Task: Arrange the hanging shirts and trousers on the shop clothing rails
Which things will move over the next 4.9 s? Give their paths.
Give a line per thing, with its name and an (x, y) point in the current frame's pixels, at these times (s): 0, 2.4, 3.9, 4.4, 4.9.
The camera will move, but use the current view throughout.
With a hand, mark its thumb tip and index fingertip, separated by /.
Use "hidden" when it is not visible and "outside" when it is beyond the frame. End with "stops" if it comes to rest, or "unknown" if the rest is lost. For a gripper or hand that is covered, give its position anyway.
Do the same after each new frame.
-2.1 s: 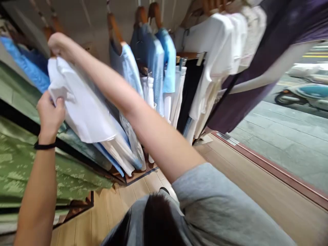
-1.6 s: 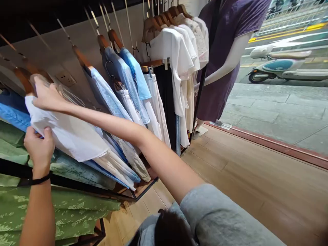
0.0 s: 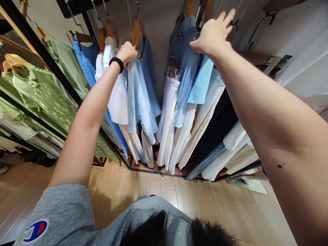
light blue satin blouse: (187, 75) (151, 86) (167, 88) stops
sky blue T-shirt: (201, 82) (168, 75) (178, 74) stops
cream embroidered trousers: (203, 126) (203, 126) (203, 126) (208, 118) (212, 111)
left hand: (137, 55)/(133, 54) (170, 40)/(163, 31) (194, 81)/(198, 76) unknown
right hand: (186, 45)/(196, 40) (168, 34)/(178, 39) unknown

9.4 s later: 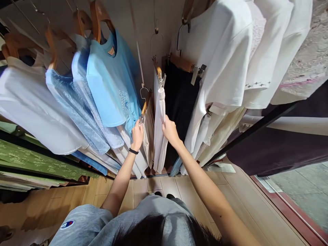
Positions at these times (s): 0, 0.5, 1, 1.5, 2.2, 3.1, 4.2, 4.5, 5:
cream embroidered trousers: (159, 126) (157, 125) (154, 124) (198, 165) stops
plain white top: (220, 58) (220, 58) (220, 58) (220, 58) (220, 58) (199, 93) (200, 81) stops
white top with purple hem: (313, 32) (313, 32) (313, 32) (313, 32) (313, 32) (313, 32) (313, 32) (313, 32) (303, 57)
pale pink floral blouse: (310, 68) (310, 68) (310, 68) (310, 68) (310, 68) (310, 68) outside (315, 51) (316, 34)
left hand: (140, 124)/(139, 119) (142, 124)/(143, 116) (125, 126)/(131, 121) (94, 113)/(80, 102) (84, 53)/(86, 43) (233, 34)/(244, 10) outside/(244, 17) outside (298, 19)/outside
right hand: (163, 123)/(159, 118) (162, 123)/(160, 114) (157, 125)/(163, 110) (181, 168)/(180, 154) (219, 140)/(220, 124) (188, 120)/(175, 114) (298, 54)/(293, 29) (293, 59)/(292, 31) outside

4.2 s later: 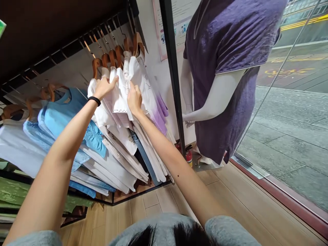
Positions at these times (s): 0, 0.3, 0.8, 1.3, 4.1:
white top with purple hem: (151, 96) (151, 96) (150, 86) (149, 88) (134, 69)
pale pink floral blouse: (129, 85) (130, 92) (137, 83) (136, 85) (149, 111)
left hand: (118, 76)/(112, 80) (131, 74)/(126, 64) (127, 79)/(128, 69) (124, 81)/(126, 75) unknown
right hand: (133, 91)/(130, 82) (134, 93)/(130, 82) (164, 80)/(158, 66) (172, 76)/(162, 68) (141, 89)/(143, 89)

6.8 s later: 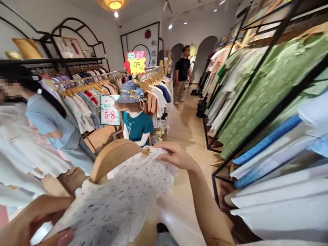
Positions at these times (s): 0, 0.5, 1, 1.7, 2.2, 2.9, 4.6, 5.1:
pale pink floral blouse: (118, 202) (209, 138) (217, 109) (216, 86) (205, 78) (190, 77) hidden (145, 67)
right hand: (155, 158)/(150, 151) (234, 117)/(232, 114) (231, 95)/(231, 94) (223, 78)/(224, 81) (207, 77)/(207, 78) (188, 78)/(189, 79) unknown

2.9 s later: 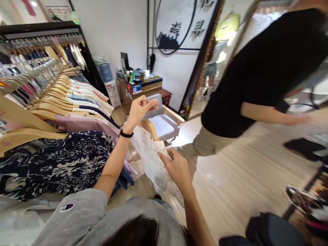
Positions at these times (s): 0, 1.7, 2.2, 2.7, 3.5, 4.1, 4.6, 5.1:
pale pink floral blouse: (154, 164) hidden (109, 46) (110, 50) (111, 48) (87, 53) (62, 54) (51, 51)

